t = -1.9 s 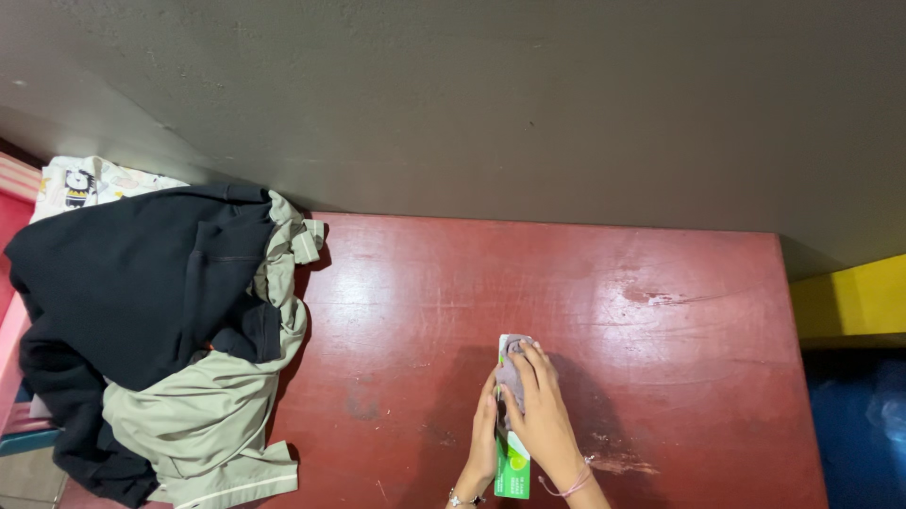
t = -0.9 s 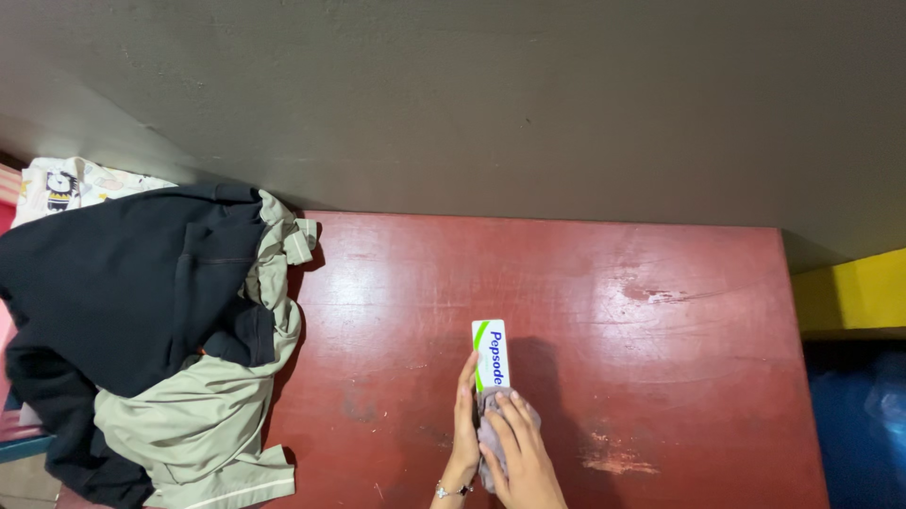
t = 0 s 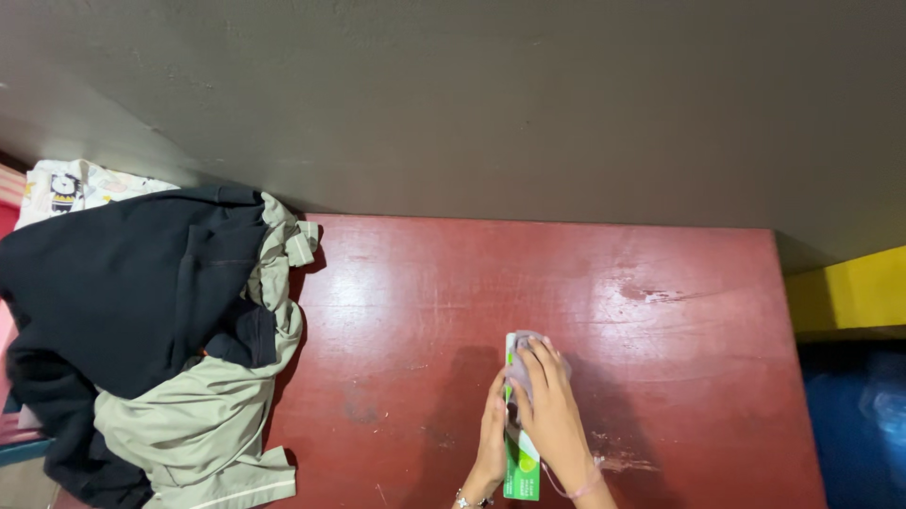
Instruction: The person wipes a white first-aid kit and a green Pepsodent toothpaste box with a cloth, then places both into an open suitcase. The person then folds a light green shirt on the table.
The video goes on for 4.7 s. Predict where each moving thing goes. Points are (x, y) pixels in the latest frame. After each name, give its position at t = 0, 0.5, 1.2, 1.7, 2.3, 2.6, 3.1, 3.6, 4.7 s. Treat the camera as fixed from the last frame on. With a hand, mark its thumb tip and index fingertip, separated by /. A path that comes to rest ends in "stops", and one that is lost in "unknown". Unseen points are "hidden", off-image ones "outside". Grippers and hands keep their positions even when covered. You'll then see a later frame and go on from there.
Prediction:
green and white Pepsodent toothpaste box: (520, 417) (497, 404) (498, 412) (530, 406) (530, 410) (516, 396) (520, 398) (505, 392) (507, 404)
small gray-purple cloth: (531, 366) (503, 435) (545, 398) (558, 424) (542, 380) (520, 400) (519, 405) (501, 400) (501, 360)
left hand: (498, 398)/(506, 367) (472, 390)/(480, 362) (514, 415)/(473, 366) (540, 415)/(513, 369) (527, 442)/(519, 378) (510, 446)/(501, 369) (511, 444)/(502, 367) (493, 429)/(488, 367) (483, 406)/(489, 375)
right hand: (516, 387)/(522, 353) (497, 445)/(500, 410) (562, 390)/(550, 373) (547, 406)/(549, 380) (522, 400)/(530, 359) (514, 415)/(516, 375) (515, 426)/(518, 383) (494, 413)/(501, 376) (496, 376)/(509, 335)

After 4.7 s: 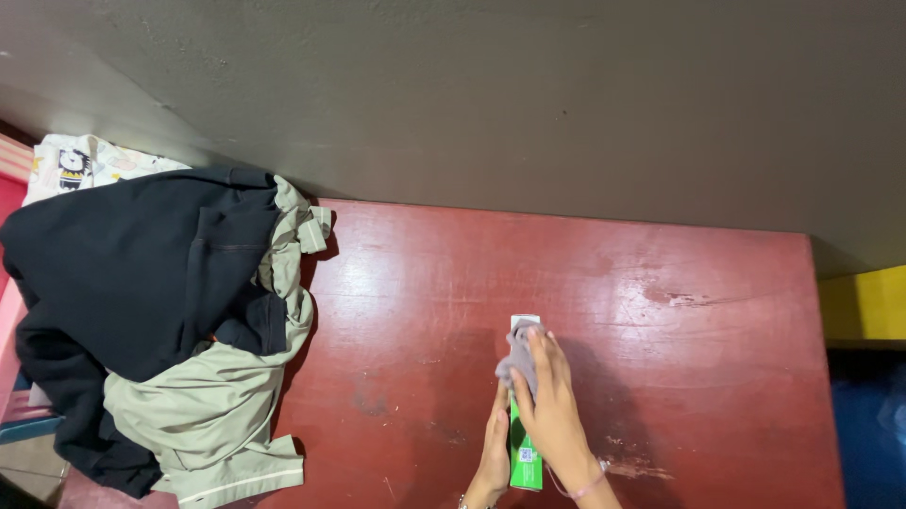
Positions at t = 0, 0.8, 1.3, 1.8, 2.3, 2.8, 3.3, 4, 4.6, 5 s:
green and white Pepsodent toothpaste box: (524, 404) (523, 388) (539, 400) (533, 406) (513, 399) (504, 396) (498, 394) (507, 401) (508, 398) (526, 419)
small gray-purple cloth: (522, 361) (520, 405) (543, 371) (529, 377) (506, 388) (508, 417) (500, 422) (504, 417) (510, 434) (529, 386)
left hand: (500, 405)/(506, 373) (497, 386)/(507, 352) (513, 389)/(522, 353) (504, 396)/(518, 364) (481, 391)/(513, 368) (492, 393)/(490, 357) (476, 393)/(484, 364) (482, 397)/(497, 371) (483, 392)/(491, 359) (502, 404)/(517, 374)
right hand: (516, 377)/(532, 335) (510, 435)/(508, 388) (533, 400)/(536, 367) (520, 399)/(527, 365) (502, 414)/(505, 376) (503, 438)/(503, 412) (494, 447)/(491, 404) (499, 447)/(492, 407) (508, 461)/(503, 419) (526, 412)/(525, 368)

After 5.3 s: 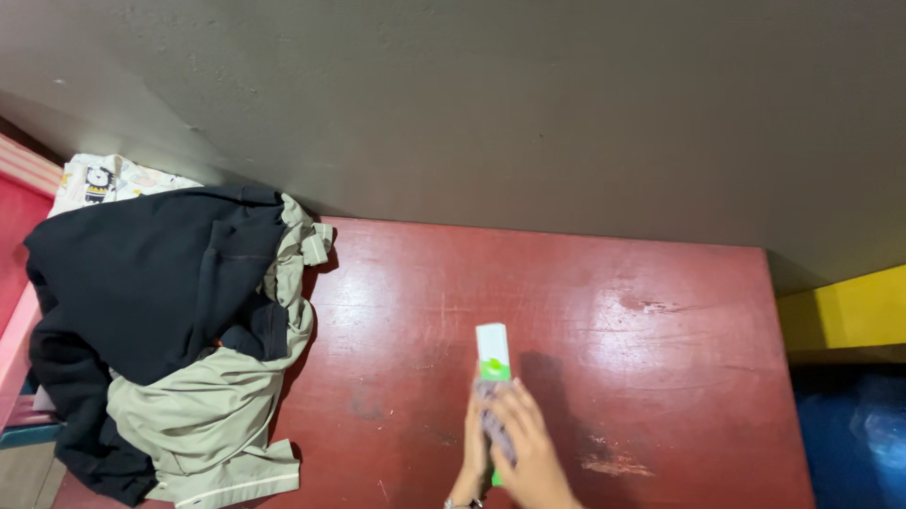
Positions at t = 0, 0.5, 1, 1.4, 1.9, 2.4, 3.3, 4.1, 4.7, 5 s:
green and white Pepsodent toothpaste box: (497, 403) (519, 426) (526, 439) (524, 440) (502, 407) (520, 403) (528, 407) (530, 421) (511, 406) (514, 406)
small gray-purple cloth: (497, 417) (517, 422) (527, 406) (526, 408) (503, 432) (515, 398) (556, 400) (534, 382) (512, 396) (527, 362)
left hand: (484, 399)/(487, 376) (500, 415)/(508, 388) (501, 417)/(517, 394) (498, 418)/(514, 394) (477, 400)/(488, 372) (484, 389)/(515, 366) (505, 388)/(506, 363) (511, 403)/(515, 377) (485, 396)/(493, 371) (495, 393)/(497, 369)
right hand: (498, 443)/(490, 404) (515, 446)/(515, 404) (523, 430)/(526, 391) (520, 431)/(526, 392) (501, 461)/(498, 414) (513, 422)/(516, 380) (543, 399)/(554, 375) (524, 397)/(526, 365) (506, 413)/(507, 392) (517, 377)/(518, 357)

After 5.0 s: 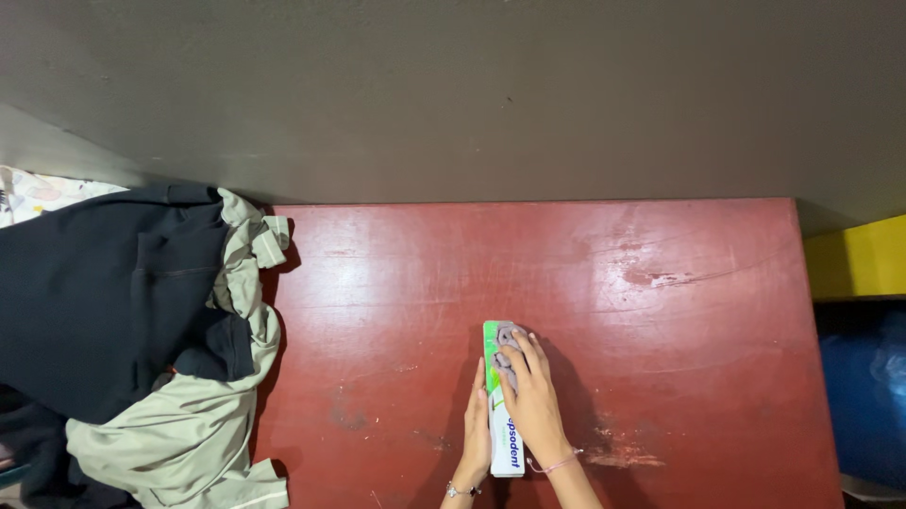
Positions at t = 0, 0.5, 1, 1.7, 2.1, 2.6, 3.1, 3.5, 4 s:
green and white Pepsodent toothpaste box: (503, 399) (503, 400) (511, 405) (496, 402) (518, 416) (514, 412) (514, 411) (489, 398) (502, 405)
small gray-purple cloth: (511, 355) (506, 393) (515, 361) (491, 399) (511, 374) (507, 396) (508, 386) (491, 420) (501, 417)
left hand: (481, 388)/(483, 360) (482, 391)/(485, 361) (492, 391)/(491, 359) (465, 396)/(477, 362) (482, 402)/(497, 368) (494, 403)/(491, 366) (510, 412)/(493, 372) (464, 392)/(470, 355) (492, 405)/(477, 363)
right hand: (502, 372)/(502, 350) (499, 417)/(498, 389) (504, 377)/(505, 351) (487, 423)/(486, 390) (507, 396)/(512, 348) (512, 412)/(513, 363) (499, 389)/(510, 358) (489, 444)/(484, 419) (486, 416)/(497, 380)

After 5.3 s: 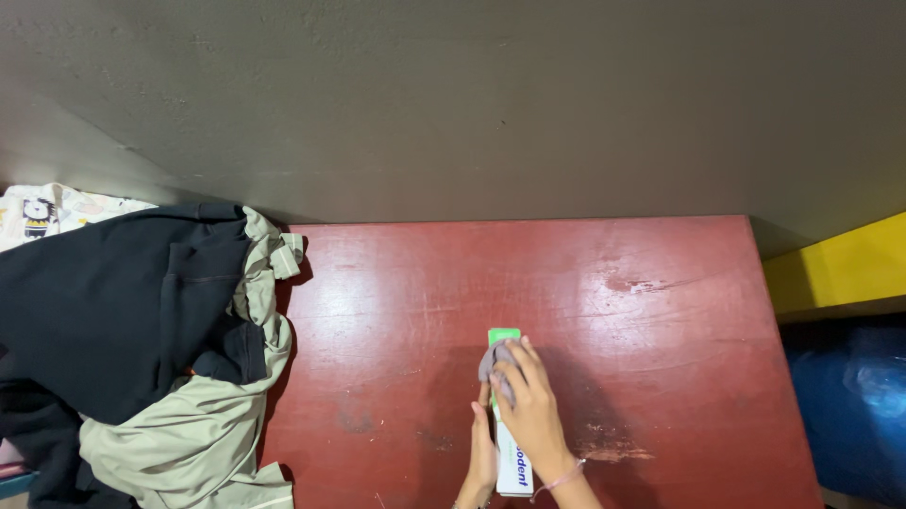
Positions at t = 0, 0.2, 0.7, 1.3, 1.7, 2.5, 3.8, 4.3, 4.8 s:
green and white Pepsodent toothpaste box: (510, 411) (501, 407) (516, 414) (506, 407) (501, 392) (484, 379) (499, 384) stops
small gray-purple cloth: (501, 369) (491, 387) (502, 360) (493, 379) (492, 385) (486, 397) (504, 388) (501, 393) (504, 355)
left hand: (473, 402)/(491, 374) (461, 398)/(492, 372) (477, 406)/(497, 377) (468, 398)/(496, 374) (463, 384)/(480, 353) (449, 370)/(466, 340) (482, 386)/(480, 349) (478, 384)/(477, 352) (488, 387)/(486, 354)
right hand: (494, 381)/(497, 368) (485, 404)/(491, 392) (496, 379)/(498, 356) (494, 391)/(495, 368) (491, 397)/(486, 377) (477, 406)/(475, 386) (499, 400)/(503, 371) (502, 410)/(497, 390) (501, 372)/(496, 352)

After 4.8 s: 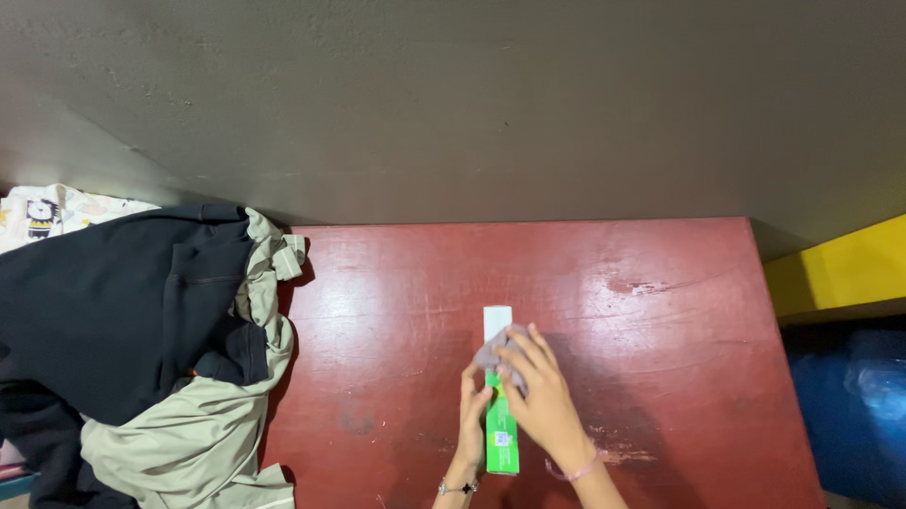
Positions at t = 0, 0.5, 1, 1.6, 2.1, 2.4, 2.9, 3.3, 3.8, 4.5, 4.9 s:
green and white Pepsodent toothpaste box: (500, 390) (516, 397) (500, 386) (494, 391) (467, 378) (508, 400) (492, 387) (507, 404) (498, 410) (486, 452) (494, 465)
small gray-purple cloth: (504, 355) (522, 335) (501, 351) (494, 348) (474, 402) (507, 344) (500, 370) (516, 353) (514, 389) (533, 374) (541, 378)
left hand: (488, 387)/(486, 354) (511, 436)/(501, 353) (502, 425)/(485, 356) (492, 424)/(480, 363) (432, 379)/(449, 349) (488, 400)/(492, 365) (496, 400)/(462, 356) (515, 419)/(478, 372) (500, 423)/(473, 383) (485, 469)/(454, 423) (496, 485)/(469, 431)
right hand: (501, 372)/(496, 352) (521, 349)/(519, 326) (501, 369)/(493, 340) (491, 367)/(486, 343) (471, 423)/(464, 398) (498, 359)/(505, 331) (492, 388)/(493, 364) (509, 364)/(513, 340) (507, 395)/(506, 373) (532, 391)/(552, 354) (503, 445)/(514, 403)

